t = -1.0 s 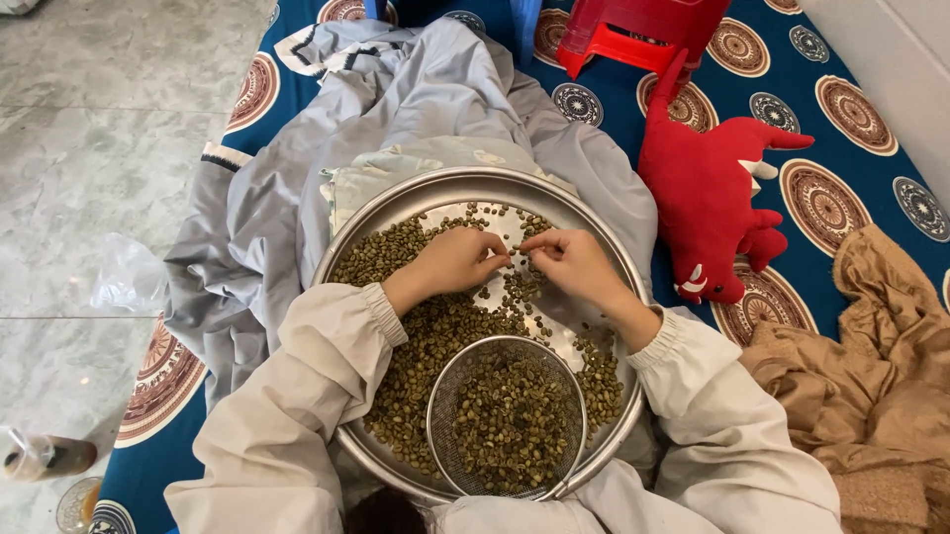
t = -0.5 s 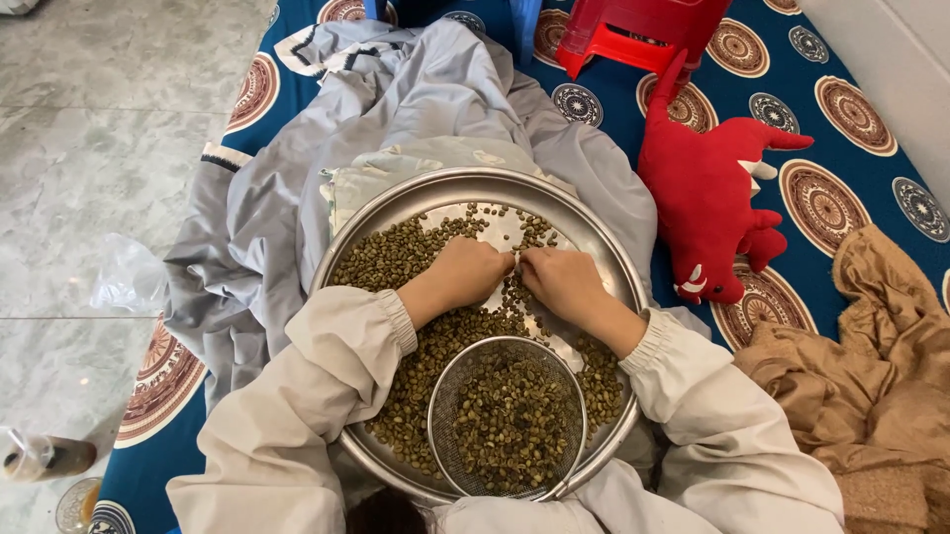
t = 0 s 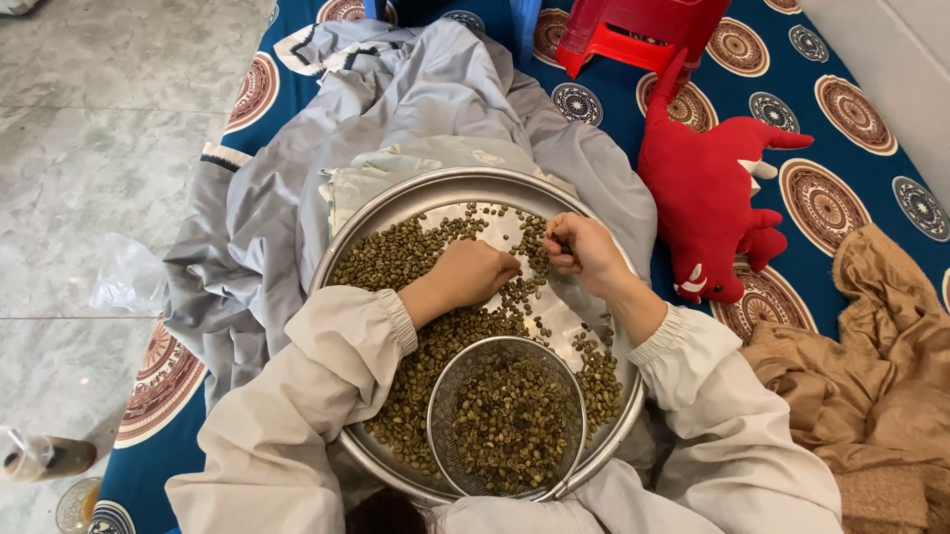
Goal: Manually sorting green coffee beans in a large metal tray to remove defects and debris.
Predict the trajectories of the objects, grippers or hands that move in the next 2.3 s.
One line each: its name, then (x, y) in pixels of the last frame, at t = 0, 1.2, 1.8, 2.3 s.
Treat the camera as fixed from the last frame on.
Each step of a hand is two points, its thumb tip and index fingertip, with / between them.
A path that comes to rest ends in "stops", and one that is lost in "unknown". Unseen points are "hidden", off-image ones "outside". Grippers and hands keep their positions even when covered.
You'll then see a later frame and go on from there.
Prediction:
small pinch of green coffee beans: (555, 242) (510, 256) (547, 237) (515, 254)
left hand: (510, 273)/(510, 271) (494, 258)/(497, 254) (489, 261)/(488, 261) (494, 268)/(496, 268)
right hand: (557, 227)/(554, 231) (524, 268)/(517, 264) (553, 232)/(546, 225) (531, 267)/(519, 263)

